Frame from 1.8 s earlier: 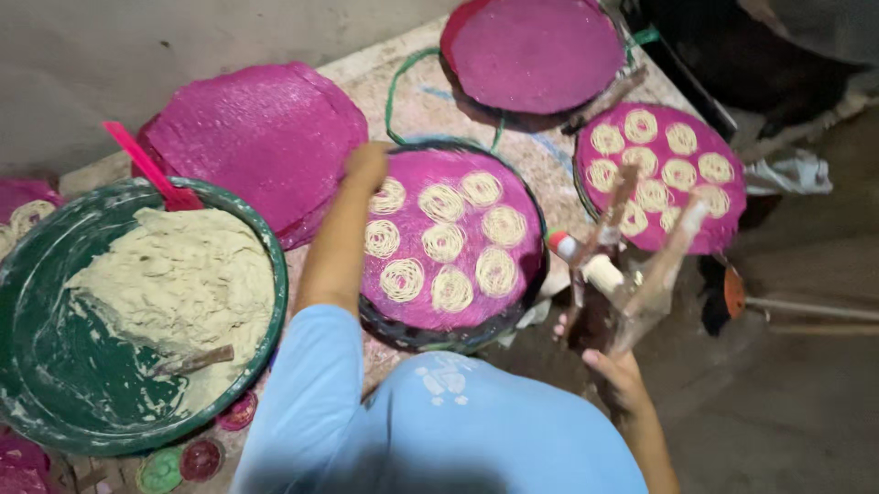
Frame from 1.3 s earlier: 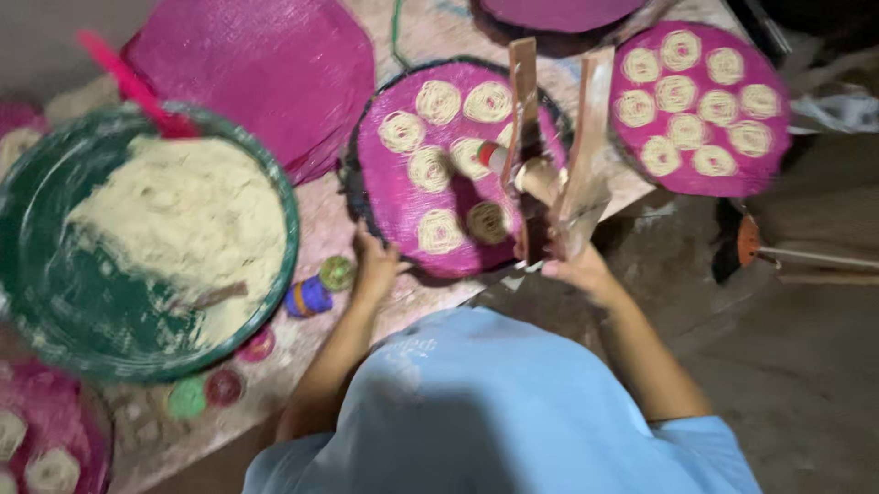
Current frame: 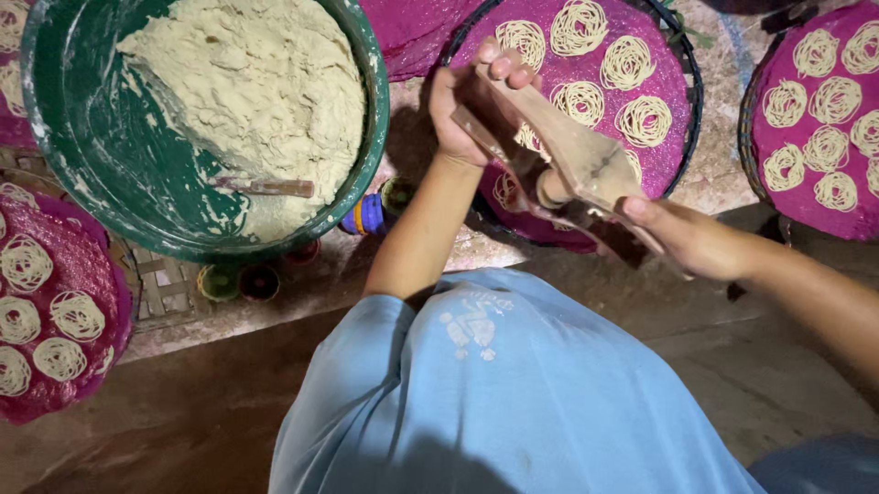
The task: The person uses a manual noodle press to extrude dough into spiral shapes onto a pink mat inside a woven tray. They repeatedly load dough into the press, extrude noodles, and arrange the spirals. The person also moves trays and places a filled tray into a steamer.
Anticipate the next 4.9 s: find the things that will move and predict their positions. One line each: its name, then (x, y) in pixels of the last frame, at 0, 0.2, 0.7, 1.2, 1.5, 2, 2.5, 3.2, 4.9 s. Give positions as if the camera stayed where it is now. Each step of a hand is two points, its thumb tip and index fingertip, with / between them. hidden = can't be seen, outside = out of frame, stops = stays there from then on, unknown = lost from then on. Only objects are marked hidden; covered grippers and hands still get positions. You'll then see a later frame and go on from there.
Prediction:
wooden noodle press: (560, 165) (567, 144) (575, 133) (596, 123) (658, 129) outside outside outside outside
left hand: (449, 65)/(484, 61) (461, 53)/(493, 48) (469, 47)/(516, 46) (505, 139)/(510, 119) (465, 234)/(465, 185) (398, 284)/(389, 259) (346, 280)/(333, 254) (581, 259)/(579, 234) (803, 122)/(802, 116)
right hand: (632, 200)/(614, 232) (631, 193)/(616, 237) (642, 194)/(622, 214) (663, 194)/(623, 200) (725, 210)/(650, 199) (556, 42)/(573, 8) outside outside outside

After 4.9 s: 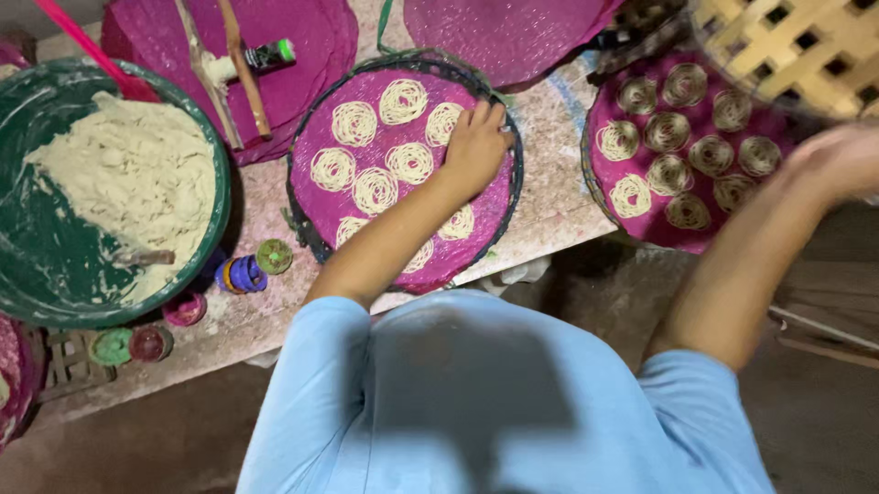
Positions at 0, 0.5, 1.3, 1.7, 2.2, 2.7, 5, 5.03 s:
pink mat with ten noodle spirals: (401, 176) (400, 179) (409, 183) (409, 181) (428, 179) (434, 179) (406, 196) (406, 196)
plain bamboo tray: (797, 41) (804, 165) (711, 149) (710, 136) (567, 142) outside (467, 22) (467, 22)
left hand: (505, 147)/(509, 142) (517, 155)/(518, 152) (519, 161)/(526, 146) (520, 153)/(526, 148) (529, 145)/(550, 136) (535, 161)/(548, 149) (328, 255)/(316, 226) (321, 260)/(309, 232)
right hand: outside (834, 287)/outside (799, 257)/(846, 246) (790, 237)/(838, 224) (665, 188)/(682, 146) (800, 66)/(821, 41) outside outside

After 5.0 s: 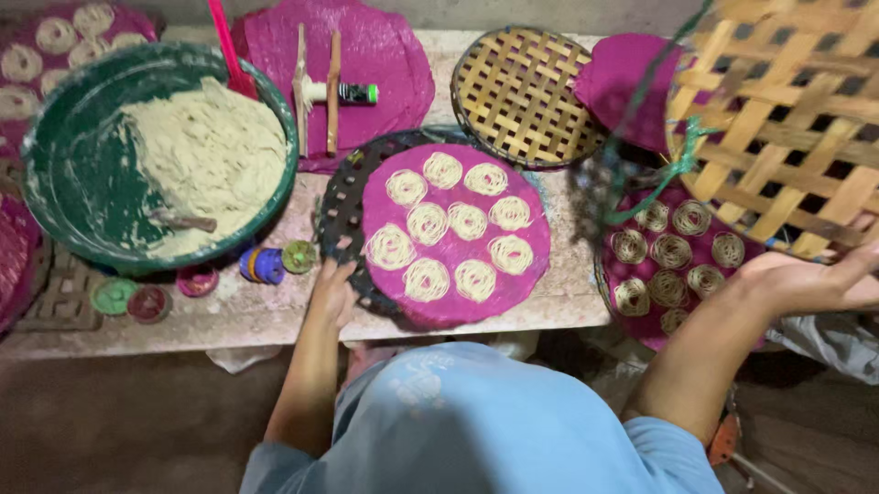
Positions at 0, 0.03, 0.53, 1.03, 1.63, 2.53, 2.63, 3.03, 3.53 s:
black woven tray: (419, 226) (416, 228) (391, 227) stops
pink mat with ten noodle spirals: (455, 233) (455, 233) (455, 233) (455, 233) (455, 233) (421, 247) stops
bamboo tray with green strings: (797, 123) (788, 127) (602, 255) outside (572, 438) (641, 475) (623, 464) (644, 457) (599, 396)
left hand: (352, 264)/(349, 237) (345, 267)/(342, 240) (287, 271)/(267, 242) (329, 333)/(335, 304) (473, 405)/(499, 381) (505, 322)/(521, 308) (503, 318)/(508, 308) (505, 335)/(512, 310) (488, 302)/(488, 299)
right hand: (876, 249)/outside (867, 254)/outside (686, 383)/(720, 377) outside outside outside outside outside (716, 463)/(703, 435)

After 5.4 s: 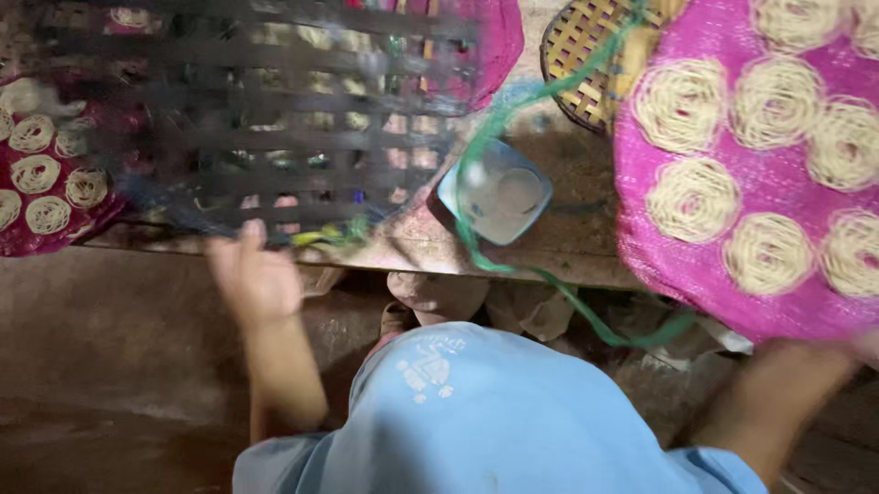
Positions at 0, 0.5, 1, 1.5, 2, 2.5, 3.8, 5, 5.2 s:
black woven tray: (282, 110) (87, 191) (119, 143) (130, 122) outside (126, 402) hidden hidden hidden
pink mat with ten noodle spirals: hidden (494, 178) (453, 186) (479, 170) (461, 163) (461, 163) (470, 155) (475, 144) (474, 133)
bamboo tray with green strings: hidden (486, 168) (446, 177) (478, 161) (462, 143) stops
left hand: (261, 227)/(232, 196) (110, 325)/(65, 304) (143, 268)/(107, 244) (180, 258)/(147, 224) outside (150, 427)/(121, 434) (390, 206)/(379, 185) (390, 169)/(383, 164) (393, 166)/(384, 162)

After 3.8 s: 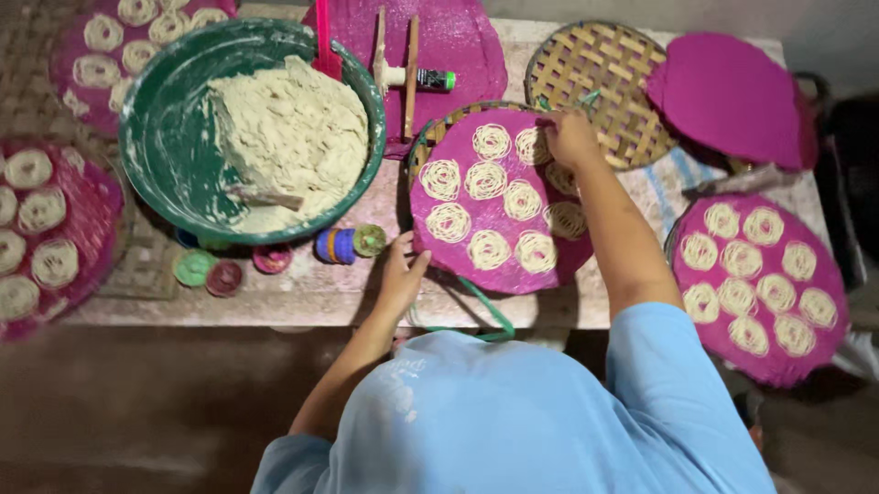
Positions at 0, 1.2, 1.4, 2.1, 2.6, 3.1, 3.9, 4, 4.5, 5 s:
pink mat with ten noodle spirals: (505, 200) (508, 188) (506, 178) (497, 185) stops
small orange cup: (331, 246) (331, 246) (331, 246) (331, 246) (331, 246) (421, 126) (421, 138) stops
small violet cup: (339, 246) (339, 246) (339, 246) (339, 246) (338, 245) (428, 123) (486, 267) stops
small blue cup: (347, 246) (347, 246) (347, 246) (347, 246) (344, 244) (434, 119) (502, 265) (530, 239) (591, 186) (591, 186)
small dark blue cup: (323, 246) (323, 246) (323, 246) (323, 246) (324, 247) (320, 262) stops
left hand: (429, 250)/(415, 229) (426, 214)/(418, 209) (429, 212)/(419, 207) (419, 228)/(401, 224) (327, 268)/(312, 229) (333, 273)/(298, 243) (407, 261)/(404, 233) (411, 263)/(408, 235) (391, 272)/(389, 244) (452, 255)/(455, 233)
right hand: (542, 123)/(538, 111) (526, 104)/(522, 90) (530, 93)/(527, 83) (392, 197)/(382, 182) (331, 261)/(328, 218) (422, 145)/(430, 99) (504, 288)/(500, 237) (523, 263)/(535, 216) (617, 202)/(660, 188) (721, 355)/(726, 356)

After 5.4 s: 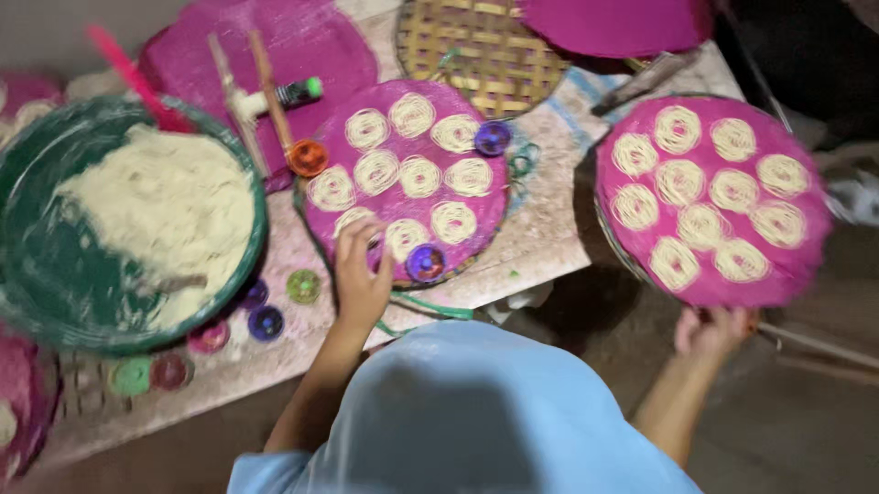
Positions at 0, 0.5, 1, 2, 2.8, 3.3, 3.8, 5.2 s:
tray with pink mat and eleven spirals: (711, 199) (450, 141) (405, 170) (387, 169) stops
tray with dark red mat and spirals: (21, 412) (21, 412) (21, 412) (21, 412) (21, 412) (21, 412) (21, 412) outside
small dark blue cup: (265, 322) (265, 322) (265, 322) (256, 315) (227, 329) (272, 193) (308, 113) (268, 107)
small dark purple cup: (251, 294) (251, 294) (251, 294) (251, 294) (280, 312) (398, 267) (396, 255) (396, 255)
small olive green cup: (302, 285) (302, 285) (302, 285) hidden (293, 307) (414, 266) (538, 178) hidden
left hand: (389, 248)/(383, 227) (343, 224)/(333, 196) (331, 249)/(311, 226) (278, 319)/(225, 308) (254, 335)/(196, 322) (298, 207)/(245, 172) (334, 121)/(283, 85) outside
right hand: (709, 288)/(734, 274) (548, 223)/(564, 177) (496, 216)/(498, 184) (297, 294)/(263, 274) (294, 332)/(261, 294) (397, 296)/(397, 240) (514, 185)/(533, 151) unknown

